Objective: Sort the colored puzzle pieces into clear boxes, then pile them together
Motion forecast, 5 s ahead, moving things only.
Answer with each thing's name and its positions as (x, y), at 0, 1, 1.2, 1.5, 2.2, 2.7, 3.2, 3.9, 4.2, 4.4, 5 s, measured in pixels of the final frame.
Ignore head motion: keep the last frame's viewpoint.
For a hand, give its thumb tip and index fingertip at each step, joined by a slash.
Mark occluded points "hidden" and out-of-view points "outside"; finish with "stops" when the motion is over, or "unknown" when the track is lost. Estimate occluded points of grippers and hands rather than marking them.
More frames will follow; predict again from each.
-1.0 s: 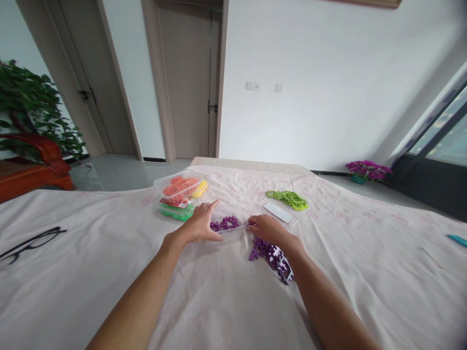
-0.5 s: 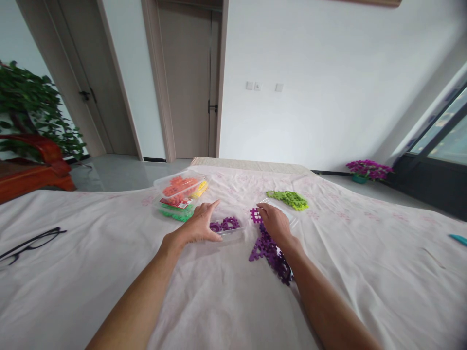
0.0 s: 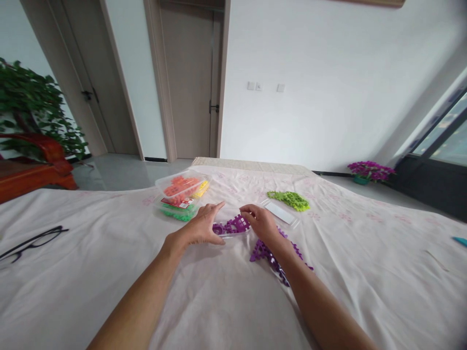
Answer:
purple lattice square piece: (242, 222) (230, 227) (229, 227) (233, 228) hidden hidden hidden hidden hidden hidden hidden
purple open frame piece: hidden hidden hidden hidden hidden hidden hidden (259, 220) (259, 213) (249, 205) hidden
right hand: (244, 213)/(240, 211) (235, 231)/(230, 226) (236, 230)/(230, 226) (236, 219)/(233, 223) (258, 210)/(253, 209) (274, 230)/(268, 224) (276, 231)/(270, 229) (259, 226)/(257, 217) (259, 219)/(259, 210) (250, 215)/(248, 200) (233, 222)/(227, 211)

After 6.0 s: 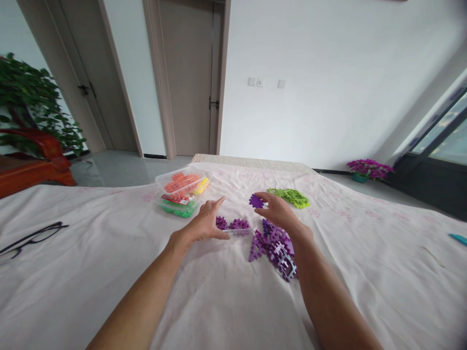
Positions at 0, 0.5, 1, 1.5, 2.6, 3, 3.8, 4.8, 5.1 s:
dark purple solid square piece: (257, 201) (242, 217) (241, 223) (241, 223) (241, 223) (241, 223) (241, 223) (241, 223) hidden
dark purple solid square piece: (267, 225) (267, 225) (267, 225) (265, 223) (227, 220) (221, 223) stops
purple lattice square piece: hidden hidden hidden hidden hidden hidden (267, 224) (260, 200) (244, 216)
right hand: (258, 210)/(253, 196) (248, 224)/(238, 208) (267, 218)/(263, 209) (267, 231)/(264, 222) (234, 218)/(228, 212) (233, 220)/(221, 210) (269, 226)/(269, 218) (264, 196)/(262, 195) (247, 208)/(241, 208)

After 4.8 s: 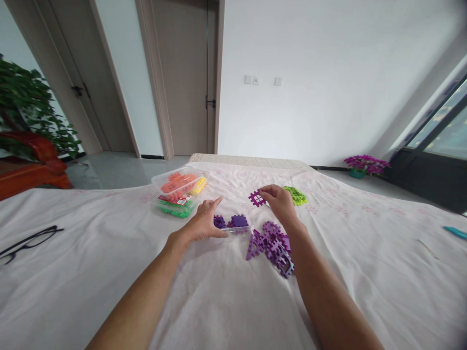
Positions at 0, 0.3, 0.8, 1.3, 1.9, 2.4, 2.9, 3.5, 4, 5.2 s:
purple lattice square piece: (257, 198) (241, 214) (237, 222) stops
purple lattice square piece: (271, 228) (271, 228) (271, 228) (271, 228) (265, 213) (230, 213) (219, 219) stops
purple triangular piece: (252, 248) (252, 248) (252, 248) (252, 248) (252, 248) (252, 248) (252, 248) (252, 248) (253, 245) (243, 202)
right hand: (261, 194)/(259, 193) (244, 206)/(239, 206) (242, 216)/(235, 217) (268, 216)/(266, 211) (269, 211)/(266, 209) (238, 210)/(235, 207) (243, 207)/(237, 199) (258, 241)/(254, 232) (258, 241)/(255, 235) (247, 202)/(241, 201)

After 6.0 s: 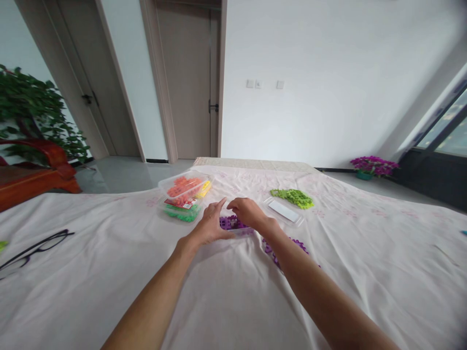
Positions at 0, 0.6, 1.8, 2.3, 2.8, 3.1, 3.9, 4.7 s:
purple toothed puzzle piece: hidden (269, 239) (264, 222) (264, 208) (267, 221) (262, 220) (261, 206) (230, 219)
right hand: (236, 210)/(227, 209) (272, 231)/(272, 228) (266, 217)/(263, 212) (270, 213)/(266, 212) (275, 218)/(267, 218) (268, 218)/(261, 211) (266, 206)/(260, 203) (235, 215)/(230, 215)

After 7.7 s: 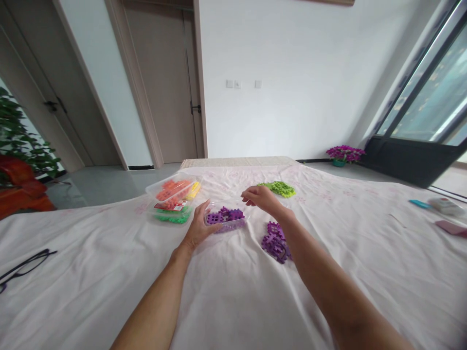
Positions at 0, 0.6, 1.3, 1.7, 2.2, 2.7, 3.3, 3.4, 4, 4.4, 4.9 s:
purple open frame piece: hidden hidden (276, 247) (273, 244) (254, 221) (255, 221) (233, 207) (234, 208) hidden hidden hidden
bunch of purple puzzle pieces: (277, 243) (277, 243) (277, 243) (277, 243) (277, 243) (277, 243) (277, 243) (277, 243) (277, 243) (280, 242) (270, 224)
right hand: (242, 196)/(242, 202) (241, 216)/(237, 211) (259, 208)/(256, 207) (276, 245)/(267, 235) (256, 216)/(252, 213) (257, 227)/(253, 217) (235, 215)/(231, 205) (236, 216)/(231, 207) (275, 236)/(262, 224) (276, 249)/(260, 233) (277, 257)/(271, 224)

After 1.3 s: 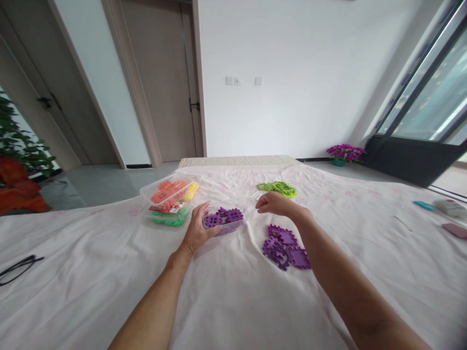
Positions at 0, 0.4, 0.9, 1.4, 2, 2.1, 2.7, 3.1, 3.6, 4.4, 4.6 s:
purple open frame piece: (277, 253) (275, 249) (254, 225) (255, 224) (233, 209) (233, 211) hidden hidden hidden hidden hidden
bunch of purple puzzle pieces: (285, 249) (285, 249) (285, 249) (285, 249) (285, 249) (285, 249) (285, 249) (284, 250) (273, 230) (255, 212) (258, 209)
right hand: (260, 211)/(256, 210) (278, 251)/(268, 239) (256, 219)/(252, 216) (258, 231)/(253, 220) (234, 219)/(230, 207) (235, 219)/(230, 209) (277, 242)/(263, 229) (278, 256)/(261, 238) (279, 264)/(272, 229) (249, 221)/(249, 207) (253, 211)/(255, 198)

